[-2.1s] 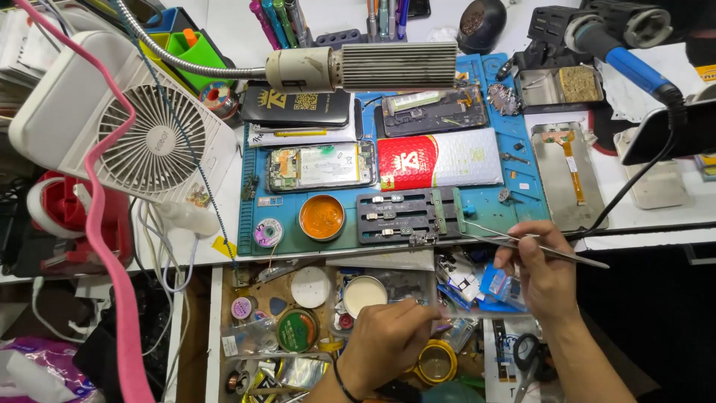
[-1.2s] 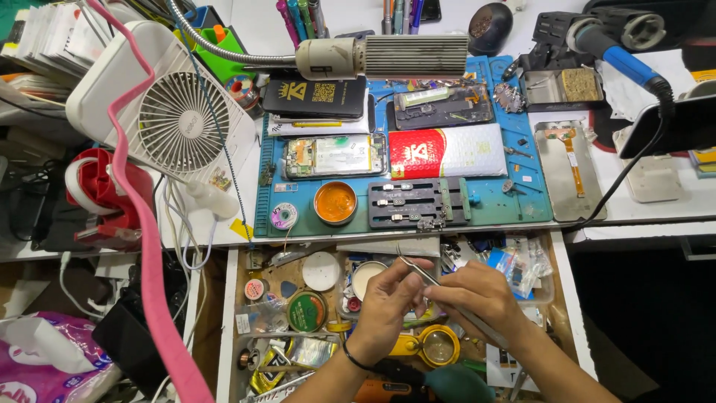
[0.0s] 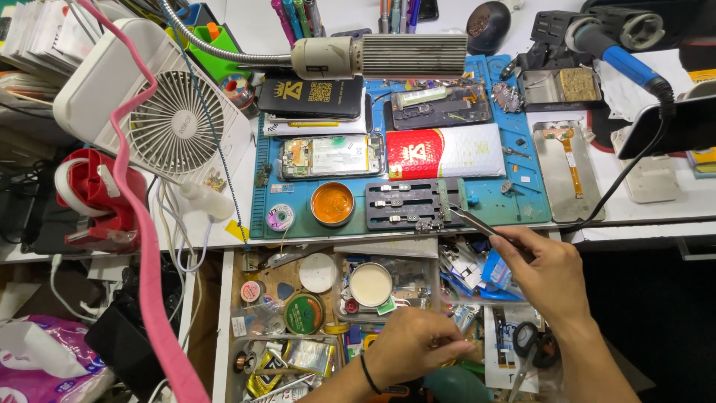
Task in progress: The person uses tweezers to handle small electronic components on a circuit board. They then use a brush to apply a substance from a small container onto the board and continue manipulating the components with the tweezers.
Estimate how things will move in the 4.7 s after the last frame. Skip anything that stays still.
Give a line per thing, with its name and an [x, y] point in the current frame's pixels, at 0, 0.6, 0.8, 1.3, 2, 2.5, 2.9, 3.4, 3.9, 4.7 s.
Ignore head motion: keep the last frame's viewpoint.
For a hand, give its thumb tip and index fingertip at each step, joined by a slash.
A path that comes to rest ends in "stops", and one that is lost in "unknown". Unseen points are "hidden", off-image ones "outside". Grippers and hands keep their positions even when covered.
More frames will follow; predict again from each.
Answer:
curved metal tweezers: [490, 232] [487, 235] [486, 236] [485, 237] [503, 224] [502, 232] [484, 234] [479, 233] [476, 235] [467, 227]
left hand: [474, 347]/[458, 352] [466, 335]/[446, 341] [466, 336]/[447, 340] [464, 334]/[446, 337] [463, 335]/[446, 337] [462, 334]/[439, 337] stops
right hand: [494, 242]/[492, 233] [492, 245]/[494, 239] [490, 245]/[493, 240] [489, 246]/[490, 241] [514, 233]/[504, 234] [517, 244]/[508, 240] [495, 243]/[488, 243] [491, 241]/[484, 245] [486, 242]/[478, 249] [473, 236]/[469, 237]

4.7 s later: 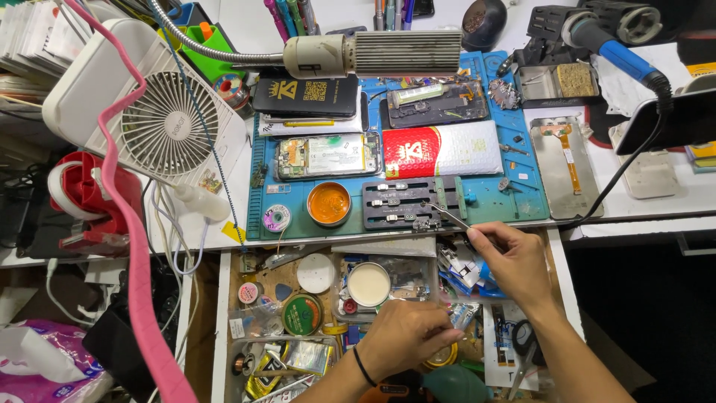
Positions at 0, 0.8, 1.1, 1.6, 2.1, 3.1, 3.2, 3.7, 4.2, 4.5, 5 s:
curved metal tweezers: [464, 225] [466, 228] [468, 227] [467, 226] [466, 224] [510, 200] [513, 199] [506, 206] [491, 215] [494, 214] [501, 210]
left hand: [460, 334]/[434, 337] [461, 334]/[439, 335] [461, 333]/[439, 334] [459, 332]/[438, 333] [460, 330]/[437, 333] [443, 319]/[425, 317] [448, 324]/[451, 316] [461, 353]/[471, 343] [390, 324]/[399, 337] [405, 322]/[401, 317] [374, 294]/[389, 279]
right hand: [471, 233]/[466, 234] [468, 235]/[466, 233] [470, 235]/[469, 233] [472, 234]/[469, 234] [476, 231]/[471, 235] [516, 216]/[512, 223] [521, 216]/[515, 221] [511, 219]/[506, 226] [497, 225]/[493, 235] [500, 224]/[496, 237] [508, 222]/[499, 239]

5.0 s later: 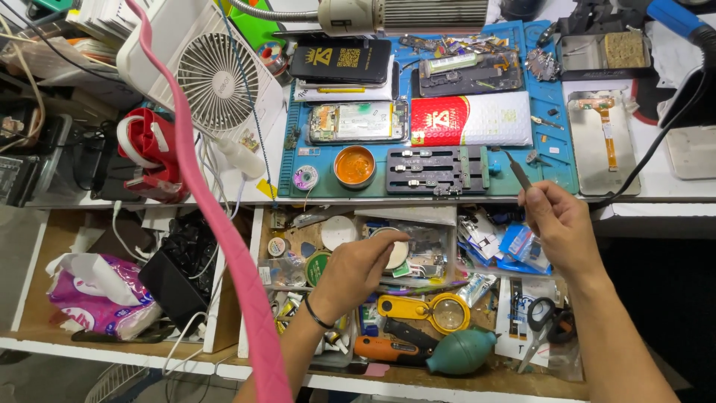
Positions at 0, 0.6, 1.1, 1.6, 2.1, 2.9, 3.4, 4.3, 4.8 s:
curved metal tweezers: [522, 179] [485, 207] [471, 229] [469, 248] [469, 251] [468, 252] [469, 253] [513, 217] [532, 182]
small translucent squeeze bottle: [239, 158] [228, 161] [233, 210] [360, 247] [363, 248] [365, 250] [363, 247] [366, 232] [381, 231]
left hand: [389, 251]/[405, 239] [249, 151]/[214, 148] [260, 208]/[221, 194] [373, 264]/[376, 242] [360, 245]/[377, 243] [356, 239]/[379, 245] [362, 240]/[378, 240] [379, 240]/[364, 214] [399, 237]/[390, 211]
right hand: [528, 191]/[519, 209] [490, 215]/[496, 236] [477, 232]/[479, 254] [477, 251]/[503, 267] [477, 253]/[502, 271] [477, 255]/[502, 271] [477, 256]/[504, 271] [519, 222]/[509, 237] [539, 194]/[534, 214]

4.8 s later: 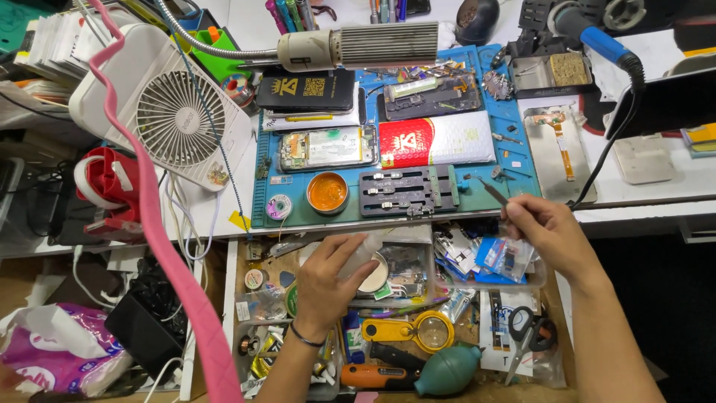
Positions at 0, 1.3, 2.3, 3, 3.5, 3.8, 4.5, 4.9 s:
curved metal tweezers: [499, 198] [502, 193] [503, 192] [507, 200] [520, 181] [544, 175] [603, 201] [590, 200]
small translucent squeeze bottle: [358, 257] [378, 220] [371, 226] [332, 247] [173, 244] [167, 208] [188, 201] [188, 201]
left hand: [376, 262]/[365, 236] [383, 231]/[386, 215] [377, 237]/[377, 219] [349, 259]/[323, 232] [176, 246]/[145, 238] [179, 193]/[150, 194] [228, 254]/[243, 267] [422, 306]/[423, 295]
right hand: [506, 210]/[504, 229] [508, 203]/[503, 219] [510, 203]/[504, 217] [514, 210]/[510, 229] [521, 194]/[527, 216] [532, 185]/[536, 220] [583, 178]/[554, 214] [568, 179]/[542, 196]

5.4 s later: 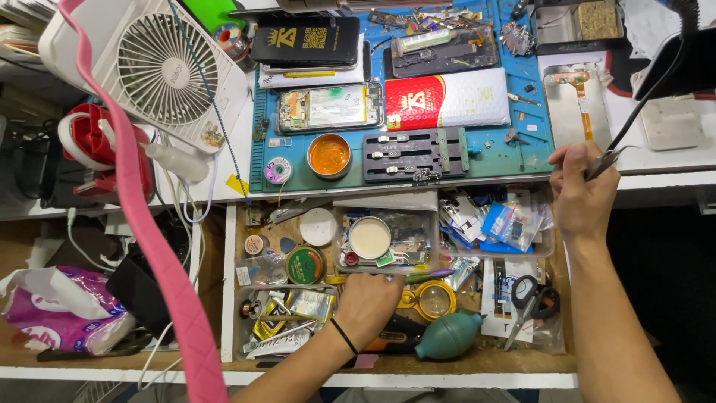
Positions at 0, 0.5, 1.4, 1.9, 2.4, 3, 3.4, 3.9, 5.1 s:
curved metal tweezers: [601, 165] [572, 172] [487, 204] [486, 203] [485, 201] [484, 201] [486, 200] [486, 201] [488, 208]
purple and green toothbrush: [401, 279] [408, 298] [394, 254] [405, 198] [399, 190] [402, 195] [411, 200] [387, 187] [403, 192]
left hand: [382, 290]/[390, 288] [399, 307]/[391, 296] [396, 273]/[416, 244] [399, 209]/[416, 189] [389, 202]/[408, 180] [391, 207]/[410, 186] [403, 213]/[421, 198] [377, 202]/[395, 178] [400, 212]/[404, 181]
right hand: [579, 145]/[550, 165] [549, 151]/[526, 175] [465, 195]/[453, 166] [466, 195]/[446, 166] [469, 195]/[449, 169] [468, 195]/[449, 168] [471, 194]/[450, 167] [472, 196]/[452, 169] [468, 200]/[453, 174]

